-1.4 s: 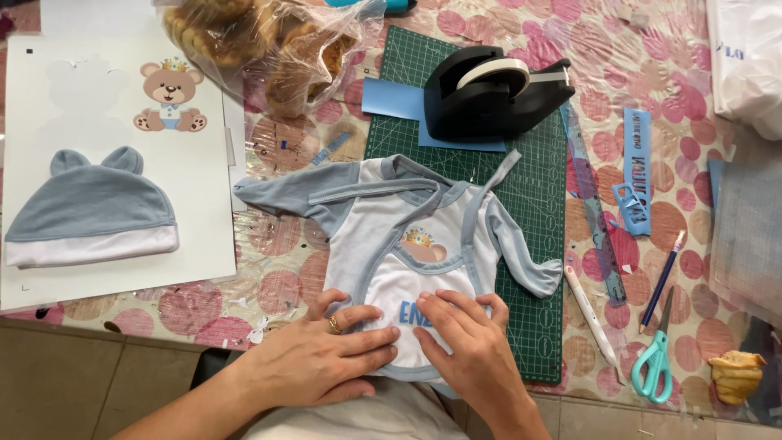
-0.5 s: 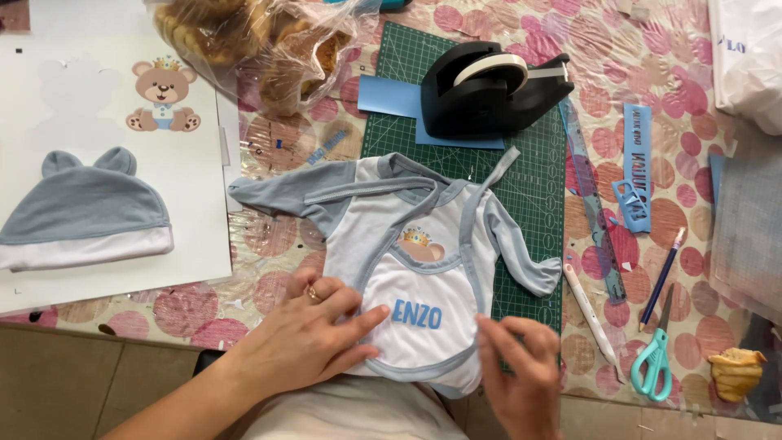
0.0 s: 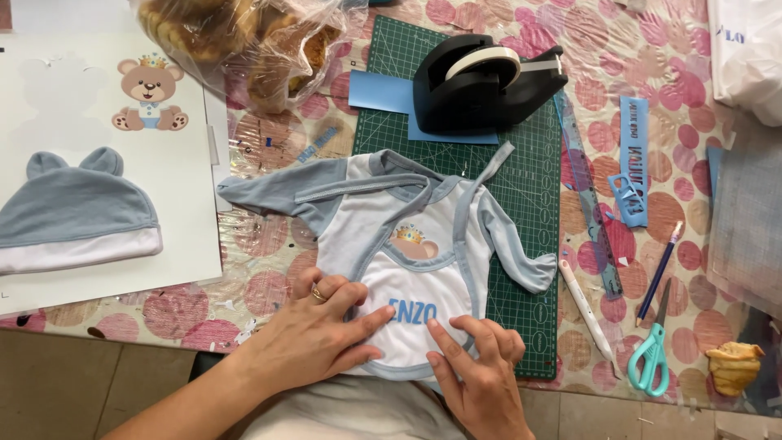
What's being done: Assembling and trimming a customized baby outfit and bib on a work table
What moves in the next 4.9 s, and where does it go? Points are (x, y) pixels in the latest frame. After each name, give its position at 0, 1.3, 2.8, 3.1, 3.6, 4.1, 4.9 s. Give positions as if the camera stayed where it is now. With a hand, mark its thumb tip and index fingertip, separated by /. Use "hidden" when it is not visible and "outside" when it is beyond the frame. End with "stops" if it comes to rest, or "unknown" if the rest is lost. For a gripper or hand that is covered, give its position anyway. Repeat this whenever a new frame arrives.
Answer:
left hand: (378, 354)/(388, 309) (307, 305)/(334, 277) (499, 107)/(526, 68) (505, 62)/(508, 68) (515, 71)/(508, 85) (515, 64)/(506, 78) (407, 331)/(419, 311)
right hand: (433, 356)/(430, 325) (477, 365)/(478, 353) (558, 91)/(559, 59) (546, 56)/(542, 48) (563, 60)/(568, 65) (554, 61)/(553, 63) (524, 256)/(519, 251)

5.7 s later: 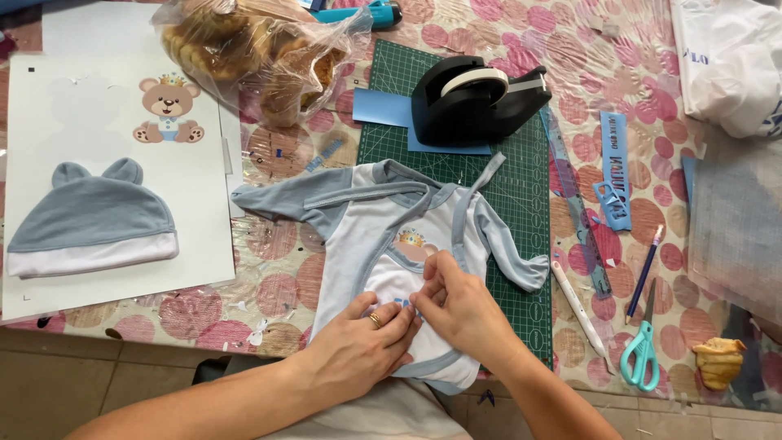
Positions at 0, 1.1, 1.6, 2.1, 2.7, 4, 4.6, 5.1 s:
small piece of clear tape: hidden hidden hidden hidden (529, 85) (432, 317) (416, 322) (416, 320)
left hand: (413, 355)/(418, 315) (494, 136)/(522, 96) (493, 87)/(491, 95) (489, 89)/(492, 94) (499, 83)/(491, 97) (381, 335)/(401, 323) (372, 337)/(395, 324) (373, 337)/(392, 326)
right hand: (415, 297)/(428, 284) (541, 84)/(536, 73) (573, 78)/(573, 77) (504, 79)/(497, 78) (539, 81)/(535, 79) (446, 338)/(438, 335) (417, 328)/(413, 326) (412, 328)/(429, 318)

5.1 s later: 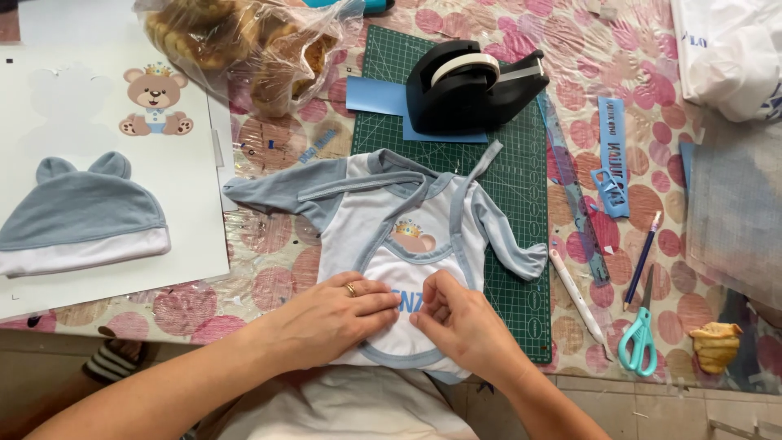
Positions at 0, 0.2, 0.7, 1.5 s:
left hand: (375, 328)/(394, 316) (374, 329)/(394, 317) (378, 327)/(403, 315) (274, 275)/(292, 248)
right hand: (414, 318)/(430, 308) (416, 318)/(432, 307) (412, 316)/(434, 300) (533, 329)/(541, 323)

